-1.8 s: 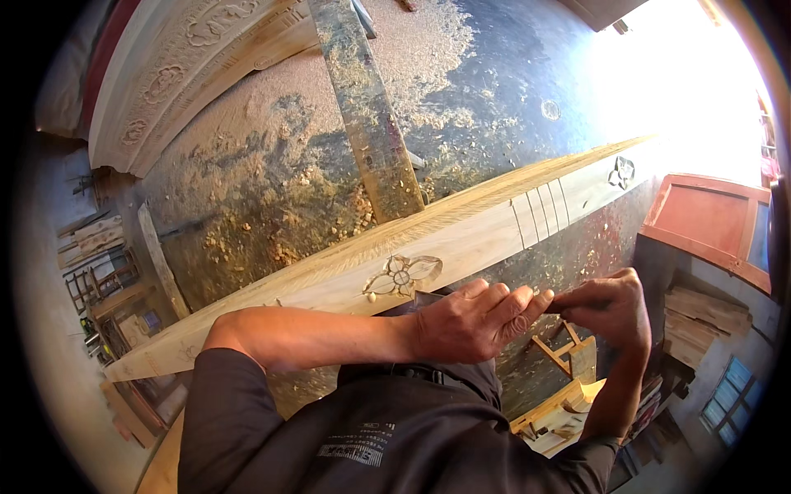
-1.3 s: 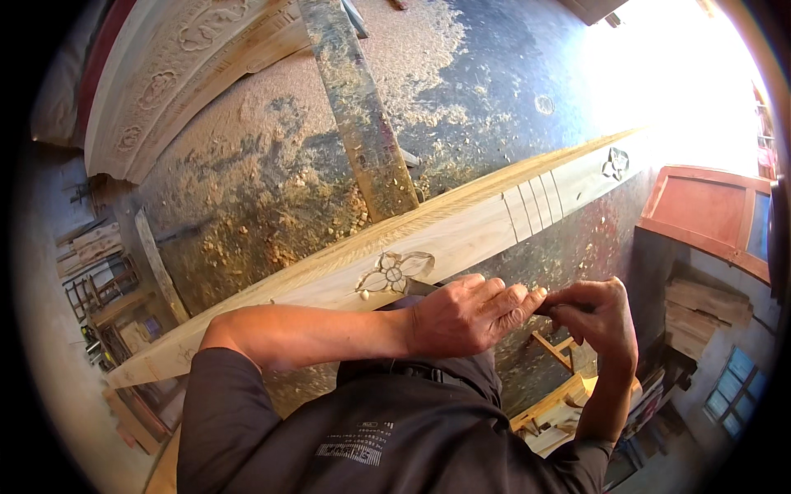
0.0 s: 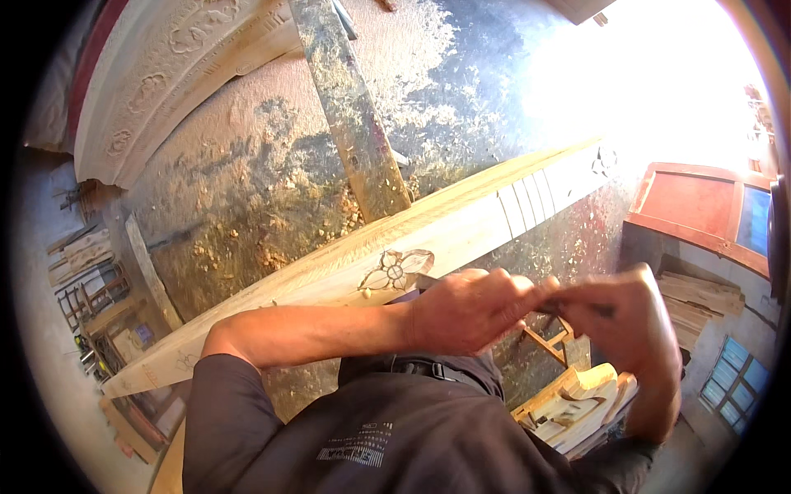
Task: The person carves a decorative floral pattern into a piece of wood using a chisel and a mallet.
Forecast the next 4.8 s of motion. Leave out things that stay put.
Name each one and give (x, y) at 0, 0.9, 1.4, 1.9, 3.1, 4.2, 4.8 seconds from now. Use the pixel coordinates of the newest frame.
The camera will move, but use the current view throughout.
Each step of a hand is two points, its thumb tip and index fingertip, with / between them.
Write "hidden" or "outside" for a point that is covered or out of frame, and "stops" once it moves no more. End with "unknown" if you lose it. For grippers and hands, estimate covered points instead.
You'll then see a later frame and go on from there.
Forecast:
long wooden-handled chisel: (519, 296) (494, 313) (491, 311) (496, 313) (489, 326) (491, 307) (497, 312)
left hand: (502, 316)/(531, 271) (492, 328)/(525, 302) (493, 324)/(525, 296) (496, 330)/(531, 302) (496, 343)/(530, 323) (496, 320)/(522, 296) (499, 332)/(530, 307)
right hand: (549, 301)/(540, 287) (530, 334)/(526, 314) (528, 333)/(527, 314) (532, 335)/(531, 316) (519, 351)/(523, 335) (528, 324)/(525, 310) (533, 327)/(531, 314)

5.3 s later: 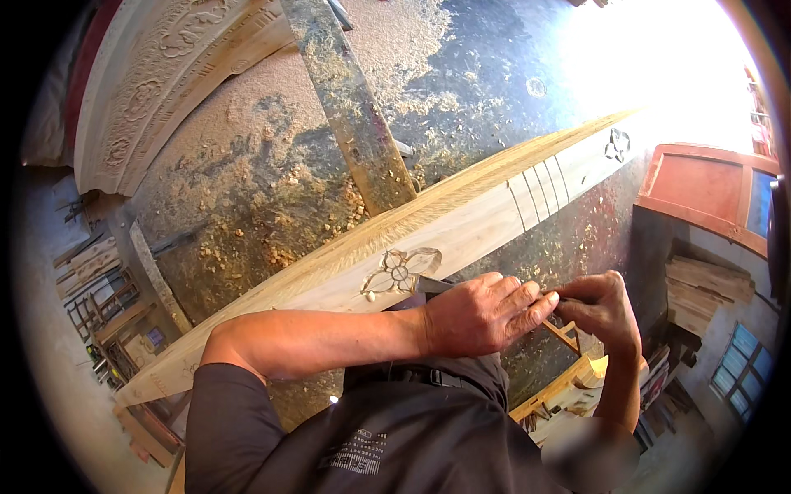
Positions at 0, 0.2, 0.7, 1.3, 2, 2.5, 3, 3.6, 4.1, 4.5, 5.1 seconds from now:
long wooden-handled chisel: (517, 294) (516, 285) (516, 278) (519, 291) (518, 288) (531, 269) (532, 310) (517, 304) (511, 275) (507, 271) (513, 276)
left hand: (521, 318)/(553, 292) (523, 310)/(552, 279) (521, 299)/(552, 276) (523, 316)/(554, 289) (524, 313)/(556, 285) (524, 309)/(546, 250) (510, 340)/(534, 300) (505, 323)/(532, 296) (510, 319)/(526, 263) (507, 321)/(526, 261) (514, 327)/(532, 268)
right hand: (558, 311)/(552, 299) (560, 294)/(552, 280) (562, 287)/(551, 267) (560, 304)/(553, 290) (562, 301)/(554, 286) (574, 270)/(560, 265) (581, 328)/(561, 314) (560, 313)/(551, 298) (561, 275)/(546, 264) (554, 268)/(541, 256) (560, 276)/(548, 264)

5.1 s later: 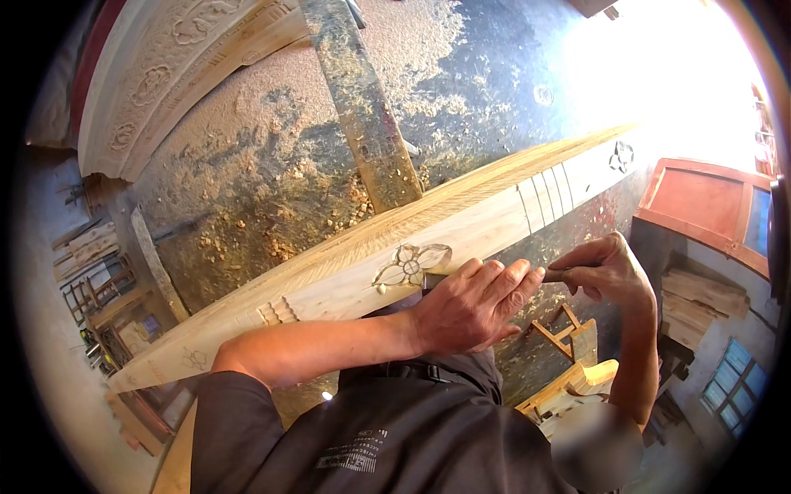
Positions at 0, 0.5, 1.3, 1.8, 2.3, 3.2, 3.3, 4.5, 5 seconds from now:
long wooden-handled chisel: (517, 277) (529, 272) (522, 346) (525, 350) (526, 328) (514, 305) (514, 305) (552, 372) (530, 354)
left hand: (516, 326)/(536, 269) (524, 322)/(539, 256) (516, 344)/(555, 307) (504, 336)/(544, 317) (435, 335)/(458, 299) (440, 336)/(457, 290) (440, 336)/(457, 290) (446, 341)/(456, 319) (445, 368)/(469, 316)
right hand: (562, 278)/(551, 266) (585, 264)/(567, 258) (568, 397)/(549, 358) (622, 387)/(569, 386) (686, 357)/(590, 370) (686, 319)/(580, 345) (686, 318)/(580, 344) (650, 443)/(582, 423) (659, 403)/(596, 403)

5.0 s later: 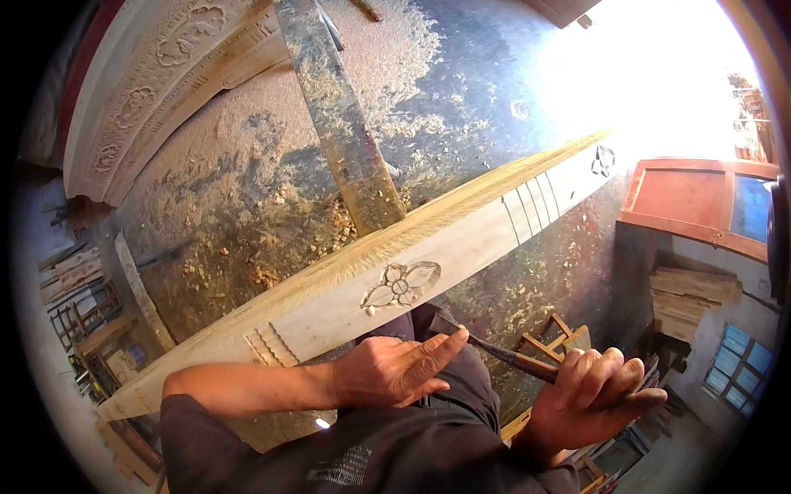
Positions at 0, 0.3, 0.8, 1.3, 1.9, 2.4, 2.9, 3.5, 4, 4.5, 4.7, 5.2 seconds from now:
long wooden-handled chisel: (529, 364) (516, 359) (478, 366) (457, 361) (458, 364) (458, 364) (456, 357) (452, 358) (454, 361) (454, 359) (449, 355) (513, 349)
left hand: (442, 387)/(462, 332) (443, 376)/(463, 322) (435, 371)/(453, 325) (422, 354)/(442, 320) (427, 358)/(449, 323) (430, 354)/(451, 321) (430, 351)/(452, 320) (429, 351)/(447, 320) (430, 352)/(449, 324) (432, 351)/(449, 322) (428, 349)/(447, 320) (417, 387)/(459, 383)
right hand: (666, 394)/(602, 404) (615, 390)/(564, 379) (503, 406)/(501, 380) (469, 400)/(476, 374) (473, 407)/(478, 386) (479, 407)/(478, 384) (474, 406)/(480, 381) (466, 402)/(472, 379) (470, 404)/(474, 380) (470, 402)/(474, 377) (464, 400)/(469, 375) (506, 398)/(507, 378)

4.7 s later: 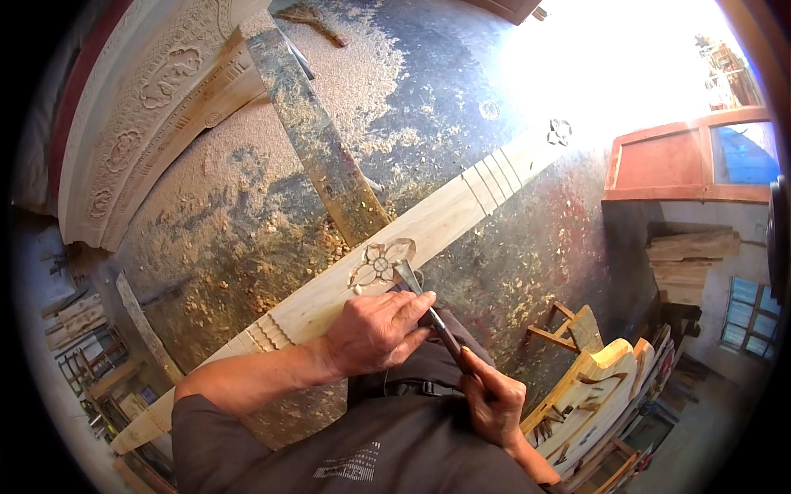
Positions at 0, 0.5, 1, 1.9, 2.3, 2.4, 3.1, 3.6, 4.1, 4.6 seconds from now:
long wooden-handled chisel: (444, 332) (509, 322) (437, 360) (447, 351) (489, 341) (475, 345) (389, 371) (371, 375) (365, 373) (361, 373)
left hand: (423, 328)/(434, 295) (418, 368)/(457, 356) (412, 350)/(440, 337) (420, 341)/(441, 329) (415, 349)/(422, 307) (409, 402)/(430, 365) (404, 360)/(391, 338) (409, 351)/(372, 343) (406, 352)/(367, 339) (396, 342)/(363, 336)
right hand: (468, 378)/(467, 350) (511, 371)/(509, 352) (461, 403)/(463, 376) (475, 394)/(475, 372) (491, 388)/(490, 368) (479, 393)/(481, 370) (372, 445)/(384, 434) (308, 456)/(354, 454) (307, 467)/(347, 451) (305, 456)/(344, 451)

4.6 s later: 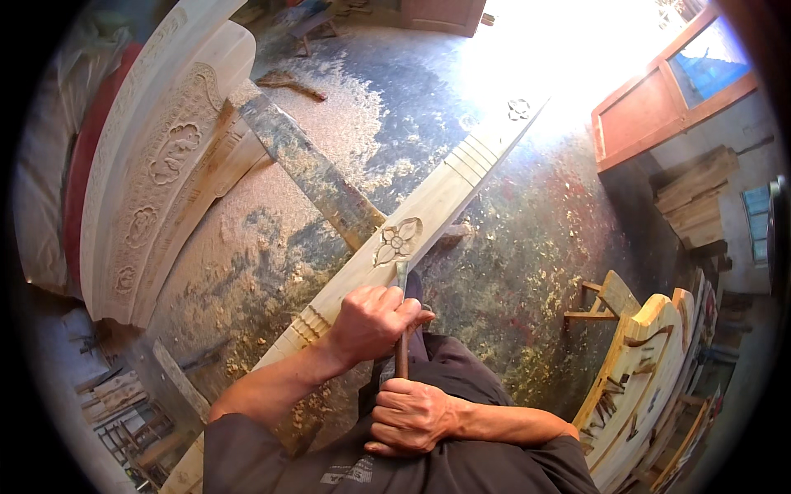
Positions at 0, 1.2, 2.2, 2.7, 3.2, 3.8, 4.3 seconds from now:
long wooden-handled chisel: (402, 347) (395, 345) (392, 347) (389, 348) (393, 352) (387, 357) (384, 357)
right hand: (361, 442)/(399, 430) (348, 441)/(389, 429) (340, 426)/(375, 424) (341, 424)/(373, 421) (346, 437)/(385, 430) (338, 437)/(377, 431) (334, 435)/(373, 430)

